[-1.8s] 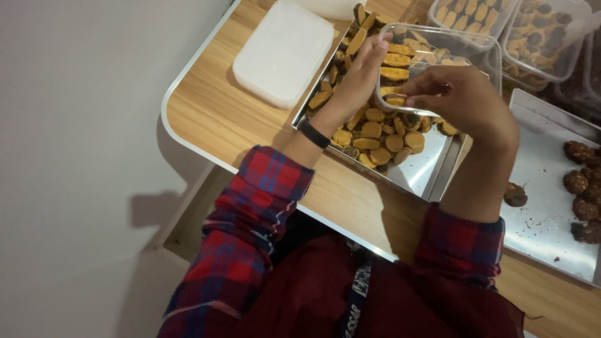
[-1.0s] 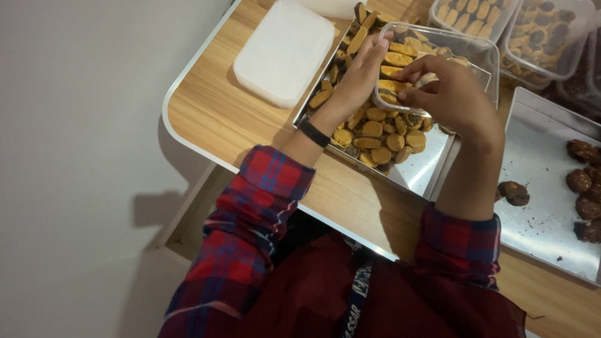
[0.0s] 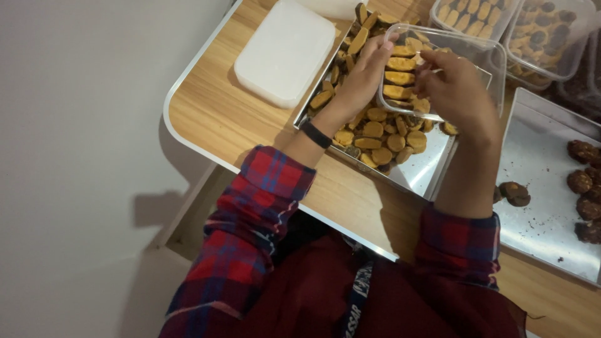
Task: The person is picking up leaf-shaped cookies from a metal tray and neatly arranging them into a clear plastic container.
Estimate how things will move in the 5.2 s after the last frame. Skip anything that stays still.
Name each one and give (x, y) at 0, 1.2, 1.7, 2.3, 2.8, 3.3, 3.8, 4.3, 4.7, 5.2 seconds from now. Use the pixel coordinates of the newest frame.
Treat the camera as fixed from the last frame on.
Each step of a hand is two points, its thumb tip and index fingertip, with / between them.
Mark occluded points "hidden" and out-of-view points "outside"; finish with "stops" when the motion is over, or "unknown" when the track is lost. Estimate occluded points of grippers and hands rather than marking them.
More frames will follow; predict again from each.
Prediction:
clear plastic container: (441, 71) (378, 23) (429, 53) (429, 53) (380, 27) (376, 23) (393, 32) (424, 54) (424, 56) (399, 41)
leaf-shaped cookie: (399, 103) (355, 51) (392, 89) (388, 89) (354, 53) (347, 51) (357, 63) (381, 89) (381, 89) (368, 73)
leaf-shaped cookie: hidden (360, 103) (418, 85) (419, 88) (384, 44) (376, 41) (387, 56) (412, 89) (412, 90) (399, 70)
leaf-shaped cookie: hidden hidden hidden hidden hidden hidden (369, 123) (413, 75) (409, 77) (396, 57)
left hand: (388, 46)/(399, 34) (310, 16)/outside (368, 42)/(377, 23) (366, 42)/(377, 24) (314, 15)/outside (306, 10)/outside (323, 21)/outside (362, 37)/(375, 18) (363, 38)/(375, 19) (340, 26)/(353, 1)
right hand: (427, 75)/(419, 50) (355, 112)/(358, 104) (425, 70)/(438, 80) (439, 71)/(434, 92) (426, 67)/(414, 64) (363, 111)/(359, 106) (371, 122)/(377, 119) (430, 70)/(429, 65) (426, 74)/(421, 69) (440, 64)/(435, 59)

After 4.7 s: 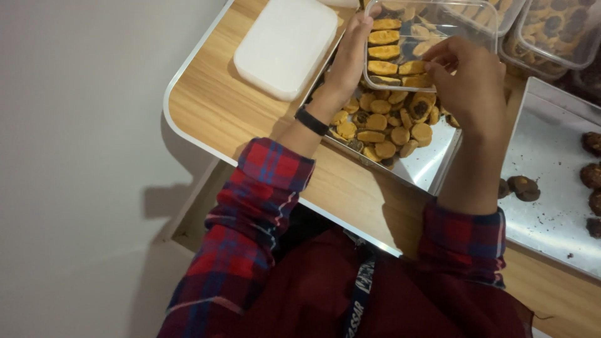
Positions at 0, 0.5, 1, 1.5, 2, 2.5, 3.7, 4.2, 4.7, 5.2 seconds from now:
clear plastic container: (430, 45) (404, 29) (377, 8) (387, 14) (426, 53) (426, 56) outside (388, 10) (434, 54) (436, 56)
leaf-shaped cookie: (385, 80) (372, 63) (344, 41) (352, 45) (379, 81) (381, 84) (335, 33) (356, 48) (388, 86) (389, 86)
leaf-shaped cookie: (417, 81) (404, 60) (374, 31) (382, 37) (409, 87) (411, 90) (364, 21) (385, 41) (419, 90) (420, 92)
leaf-shaped cookie: (414, 68) (401, 47) (367, 19) (376, 26) (409, 75) (411, 78) (356, 12) (378, 29) (418, 78) (419, 78)
leaf-shaped cookie: hidden hidden (382, 70) (384, 71) (409, 55) (412, 60) outside (376, 13) (420, 60) (422, 61)
leaf-shaped cookie: hidden hidden hidden hidden hidden hidden hidden (452, 24) (423, 44) (422, 45)
left hand: (366, 27)/(379, 7) (342, 14)/outside outside (312, 3)/outside (368, 23)/(386, 6) (372, 27)/(389, 11) outside (315, 2)/outside (376, 27)/(392, 15) (379, 24)/(396, 15)
right hand: (432, 63)/(427, 59) (446, 53)/(441, 48) (398, 90)/(373, 70) (393, 80)/(389, 74) (422, 56)/(427, 50) (425, 67)/(422, 46) (387, 75)/(382, 43) (469, 28)/(476, 27) (437, 45)/(439, 37) (438, 44)/(426, 40)

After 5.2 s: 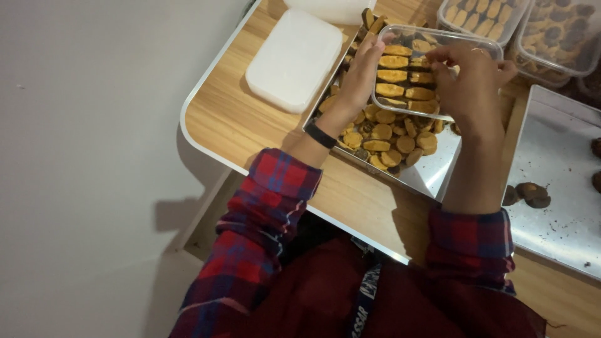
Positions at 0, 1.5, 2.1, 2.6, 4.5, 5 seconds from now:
clear plastic container: (437, 72) (370, 25) (385, 33) (411, 67) (391, 37) (346, 25)
leaf-shaped cookie: (392, 101) (341, 56) (350, 68) (365, 93) (356, 69) (331, 48)
leaf-shaped cookie: (423, 106) (368, 46) (379, 63) (394, 101) (386, 66) (357, 32)
leaf-shaped cookie: (421, 93) (360, 36) (374, 51) (395, 87) (383, 55) (348, 22)
leaf-shaped cookie: (423, 77) (356, 21) (374, 35) (400, 71) (382, 40) (368, 29)
leaf-shaped cookie: (423, 62) hidden (368, 20) (402, 57) (378, 25) hidden
leaf-shaped cookie: hidden hidden hidden (441, 41) (379, 15) hidden
left hand: (380, 45)/(396, 35) (302, 15)/outside (317, 16)/outside (359, 34)/(380, 25) (328, 20)/(345, 2) (277, 19)/outside
right hand: (438, 62)/(426, 58) (416, 74)/(419, 60) (423, 83)/(442, 50) (451, 65)/(475, 16) (474, 33)/(471, 20) (365, 88)/(358, 82)

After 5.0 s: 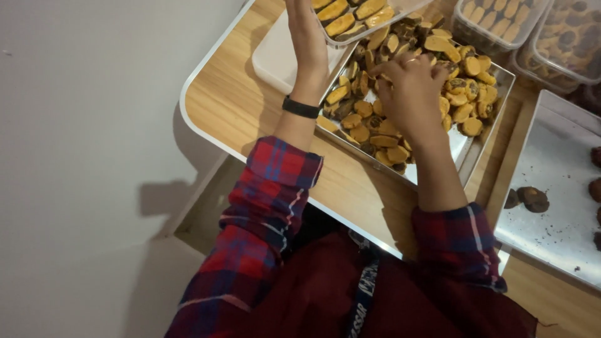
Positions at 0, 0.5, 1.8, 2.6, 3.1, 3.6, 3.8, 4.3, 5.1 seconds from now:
clear plastic container: (368, 9) (389, 13) (425, 50) (408, 27) (372, 11) (386, 14) (392, 15) (415, 27) (438, 50)
leaf-shaped cookie: (349, 34) (359, 40) (374, 73) (364, 58) (345, 35) (351, 41) (354, 43) (371, 59) (386, 80)
leaf-shaped cookie: (379, 18) (390, 28) (406, 81) (399, 59) (378, 21) (385, 30) (388, 34) (405, 57) (419, 85)
leaf-shaped cookie: (371, 7) (383, 16) (407, 67) (398, 46) (371, 10) (379, 18) (382, 21) (402, 44) (420, 70)
leaf-shaped cookie: (391, 16) (378, 4) (413, 51) (400, 29) (391, 19) (383, 9) (379, 5) (404, 25) (424, 55)
leaf-shaped cookie: hidden hidden (413, 36) (399, 12) hidden hidden hidden (401, 8) (426, 38)
leaf-shaped cookie: hidden hidden (421, 22) (403, 2) hidden hidden hidden outside (433, 24)
leaf-shaped cookie: hidden hidden (439, 79) (435, 59) (410, 8) (419, 19) (422, 24) (435, 56) (449, 89)
leaf-shaped cookie: hidden hidden hidden hidden hidden (336, 98) (336, 99) (464, 54) (454, 75)
left hand: outside outside (363, 11)/outside (337, 6)/outside outside unknown
right hand: (382, 79)/(374, 72) (364, 94)/(365, 87) (450, 79)/(457, 66) (484, 40)/(485, 23) (365, 93)/(353, 79) (340, 101)/(340, 87) (337, 102)/(342, 94) (462, 60)/(466, 45) (474, 72)/(460, 68)

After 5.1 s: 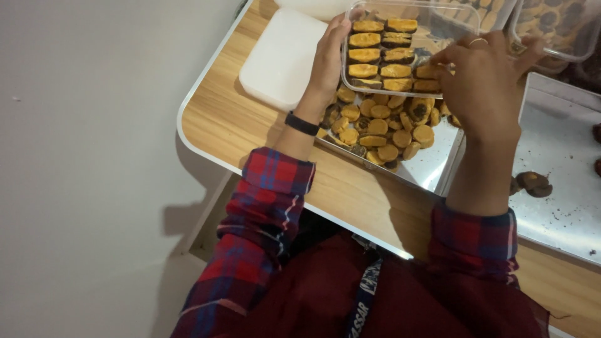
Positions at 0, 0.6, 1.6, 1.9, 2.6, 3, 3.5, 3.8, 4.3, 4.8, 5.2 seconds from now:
clear plastic container: (410, 50) (370, 19) (347, 14) (350, 14) (360, 17) (409, 44) (417, 55) (417, 52) (355, 13) stops
leaf-shaped cookie: (365, 84) (341, 56) (326, 46) (327, 48) (333, 50) (368, 80) (373, 88) (372, 87) (329, 51) (334, 54) (335, 57)
leaf-shaped cookie: (397, 84) (373, 43) (353, 30) (355, 31) (362, 35) (400, 77) (403, 91) (402, 88) (357, 37) (361, 42) (362, 46)
leaf-shaped cookie: (396, 70) (367, 32) (344, 20) (346, 22) (354, 25) (398, 64) (402, 77) (401, 74) (350, 27) (353, 32) (354, 35)
leaf-shaped cookie: (398, 55) (362, 17) (336, 8) (339, 9) (348, 11) (397, 49) (404, 61) (403, 59) (343, 12) (346, 17) (348, 20)
leaf-shaped cookie: (397, 39) (353, 5) hidden hidden hidden (395, 34) (404, 45) (401, 43) (334, 1) (338, 5) (339, 9)
leaf-shaped cookie: (402, 25) hidden hidden hidden hidden (398, 20) (409, 31) (407, 30) (381, 19) (356, 7) outside
leaf-shaped cookie: (427, 85) (405, 30) (380, 13) (382, 15) (390, 21) (432, 76) (433, 93) (432, 90) (384, 25) (386, 31) (388, 35)
leaf-shaped cookie: (431, 71) (400, 18) (372, 3) (375, 5) (385, 8) (431, 61) (434, 79) (432, 76) (378, 13) (381, 19) (383, 23)
leaf-shaped cookie: hidden hidden hidden hidden (417, 59) (454, 44) (438, 60) (433, 60) outside (373, 5) (375, 9)
left hand: (345, 26)/(363, 8) (297, 16)/outside (276, 12)/outside (278, 13)/outside (285, 15)/outside (341, 26)/(359, 12) (355, 31)/(373, 13) (352, 29)/(369, 11) (282, 14)/outside (289, 16)/outside (290, 16)/outside
right hand: (449, 66)/(436, 64) (503, 21)/(494, 11) (380, 77)/(377, 55) (373, 83)/(384, 60) (420, 68)/(425, 52) (455, 51)/(462, 37) (476, 66)/(443, 55) (448, 54)/(443, 45) (461, 47)/(452, 22) (395, 68)/(395, 45) (396, 65)/(402, 47)

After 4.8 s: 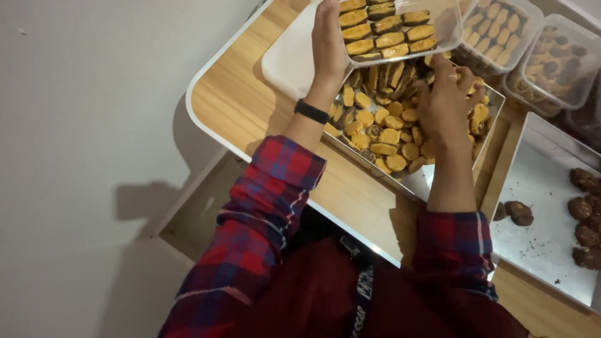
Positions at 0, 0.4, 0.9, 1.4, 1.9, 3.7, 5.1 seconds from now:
clear plastic container: (398, 23) (400, 25) (403, 28) (409, 32) (435, 68) (389, 25) (447, 80)
leaf-shaped cookie: (366, 57) (368, 61) (369, 61) (371, 66) (385, 91) (359, 50) (394, 100)
leaf-shaped cookie: (395, 51) (397, 55) (399, 56) (402, 62) (415, 100) (389, 40) (424, 110)
leaf-shaped cookie: (390, 39) (392, 43) (395, 44) (398, 49) (417, 85) (382, 28) (427, 96)
leaf-shaped cookie: (387, 24) (389, 27) (392, 28) (397, 34) (425, 70) hidden (436, 81)
leaf-shaped cookie: (381, 10) (383, 14) (387, 14) (392, 19) (427, 55) hidden (439, 65)
leaf-shaped cookie: (400, 16) (383, 3) (388, 4) (394, 6) (436, 42) hidden (450, 52)
leaf-shaped cookie: (423, 45) (424, 50) (427, 51) (432, 57) (444, 108) (417, 30) (453, 120)
leaf-shaped cookie: (420, 33) (422, 37) (426, 38) (431, 45) (448, 95) (411, 20) (459, 107)
leaf-shaped cookie: (416, 18) (418, 22) (421, 23) (428, 29) (453, 76) hidden (464, 93)
leaf-shaped cookie: hidden hidden (443, 72) (484, 61) (467, 56) hidden (469, 76)
left hand: (332, 11)/outside (334, 11)/outside (337, 12)/outside (341, 16)/outside (380, 28)/(403, 14) (315, 8)/(336, 5) (400, 34)/(419, 20)
right hand: (423, 83)/(427, 60) (422, 80)/(431, 64) (431, 79)/(449, 74) (474, 69)/(525, 48) (478, 70)/(505, 39) (379, 95)/(384, 59) (500, 55)/(499, 59)

